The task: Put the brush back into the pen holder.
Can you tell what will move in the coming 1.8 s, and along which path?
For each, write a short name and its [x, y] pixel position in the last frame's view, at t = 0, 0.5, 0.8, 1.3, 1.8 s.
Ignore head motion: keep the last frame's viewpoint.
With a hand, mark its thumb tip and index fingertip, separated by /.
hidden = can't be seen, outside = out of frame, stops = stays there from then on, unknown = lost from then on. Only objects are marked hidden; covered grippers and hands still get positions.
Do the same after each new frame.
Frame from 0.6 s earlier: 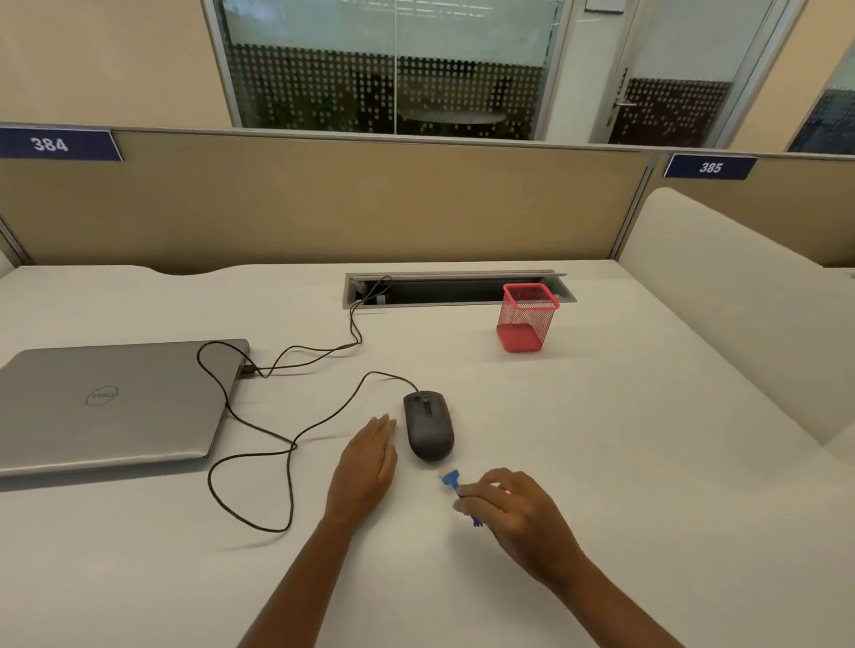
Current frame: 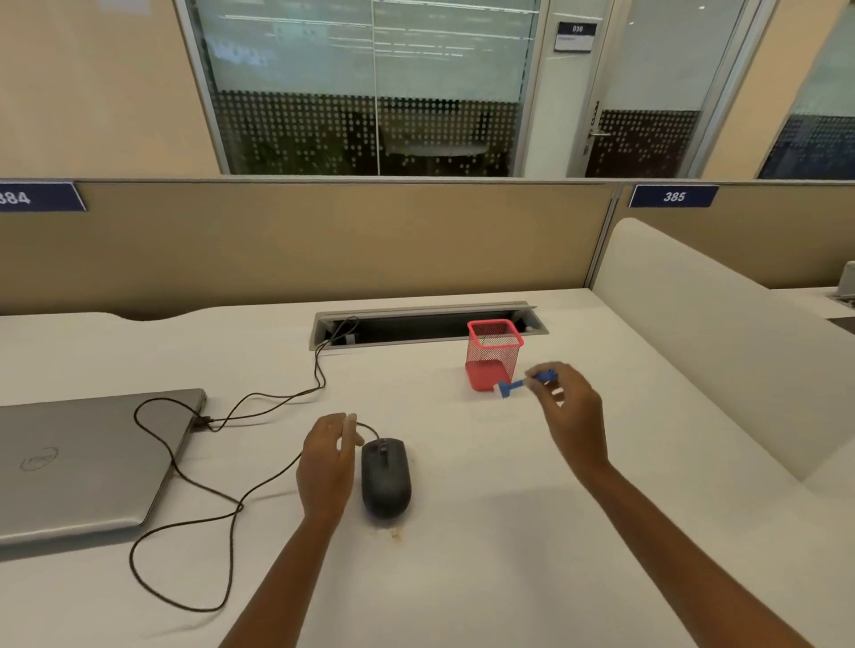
small blue brush: [525, 383] [518, 312] [496, 332] [488, 337] [496, 345]
left hand: [345, 418]/[359, 440] [428, 383]/[409, 367] [438, 389]/[419, 370] [440, 389]/[427, 370] [429, 388]/[420, 368]
right hand: [527, 380]/[529, 376] [515, 306]/[522, 308] [489, 320]/[499, 320] [492, 332]/[494, 331] [499, 325]/[501, 318]

